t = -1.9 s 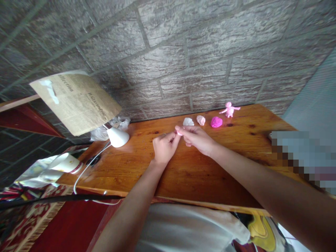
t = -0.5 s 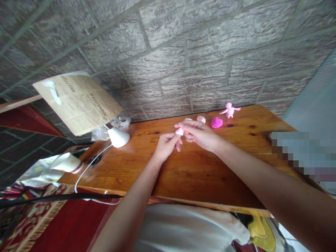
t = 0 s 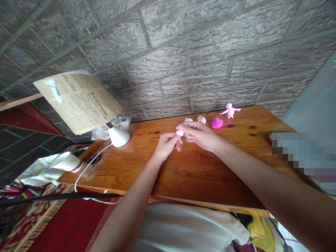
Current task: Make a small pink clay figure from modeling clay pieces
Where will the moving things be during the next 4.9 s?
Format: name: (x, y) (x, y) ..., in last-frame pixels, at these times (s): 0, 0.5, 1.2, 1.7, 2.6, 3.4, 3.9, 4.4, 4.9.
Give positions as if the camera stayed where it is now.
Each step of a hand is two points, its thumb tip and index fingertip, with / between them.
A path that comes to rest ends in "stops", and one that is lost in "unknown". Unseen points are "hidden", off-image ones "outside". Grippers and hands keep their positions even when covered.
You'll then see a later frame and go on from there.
right hand: (179, 126)/(177, 131) (178, 131)/(176, 129) (178, 131)/(173, 128) (177, 128)/(172, 129) (175, 129)/(179, 140) (177, 125)/(177, 136) (176, 126)/(174, 135) (177, 126)/(175, 132) (177, 127)/(177, 133)

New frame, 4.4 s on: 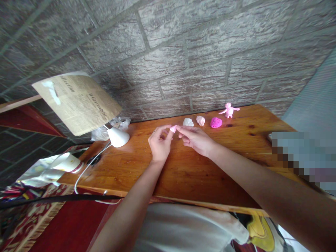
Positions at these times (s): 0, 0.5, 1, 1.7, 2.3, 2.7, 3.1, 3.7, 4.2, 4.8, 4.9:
left hand: (174, 128)/(171, 127) (175, 130)/(175, 130) (176, 130)/(177, 130) (175, 131)/(174, 130) (177, 132)/(176, 129) (179, 132)/(176, 126) (181, 132)/(184, 134) (179, 132)/(186, 137) (180, 128)/(184, 138) (179, 127)/(183, 140) (180, 128)/(184, 138)
right hand: (175, 126)/(174, 132) (175, 127)/(176, 133) (174, 128)/(176, 133) (174, 127)/(177, 133) (174, 128)/(178, 135) (174, 130)/(176, 134) (174, 131)/(169, 130) (172, 136)/(167, 133) (173, 134)/(166, 132) (173, 130)/(170, 129) (176, 125)/(174, 126)

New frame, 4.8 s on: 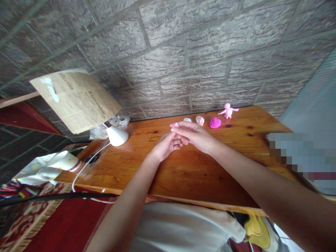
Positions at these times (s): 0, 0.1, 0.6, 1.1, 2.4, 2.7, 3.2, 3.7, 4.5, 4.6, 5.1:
small light pink clay cone: (175, 127) (177, 125) (182, 125) (181, 126) (182, 130) (183, 130) (178, 129) (176, 127) (173, 127) (173, 127) (178, 125)
left hand: (178, 126)/(183, 140) (179, 128)/(184, 137) (165, 119)/(164, 138) (147, 124)/(165, 150) (186, 136)/(183, 127) (186, 137)/(183, 127) (180, 131)/(178, 125) (176, 130)/(175, 124) (175, 127)/(173, 126) (175, 128)/(173, 126) (174, 125)/(173, 130)
right hand: (173, 129)/(169, 128) (176, 124)/(173, 126) (179, 117)/(179, 124) (180, 120)/(180, 126) (179, 127)/(177, 131) (179, 128)/(177, 132) (180, 123)/(180, 129) (177, 129)/(174, 127) (176, 126)/(175, 128) (175, 126)/(174, 128) (177, 124)/(178, 125)

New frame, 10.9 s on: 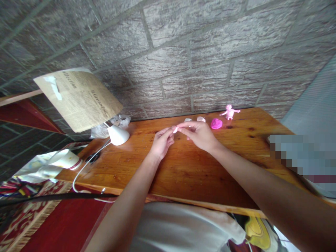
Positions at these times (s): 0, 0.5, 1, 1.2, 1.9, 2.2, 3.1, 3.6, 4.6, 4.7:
left hand: (178, 128)/(175, 133) (179, 128)/(175, 133) (178, 127)/(174, 132) (178, 127)/(176, 133) (182, 130)/(180, 128) (181, 130)/(179, 129) (182, 129)/(180, 128) (178, 127)/(176, 132) (180, 128)/(179, 129) (181, 129)/(179, 128)

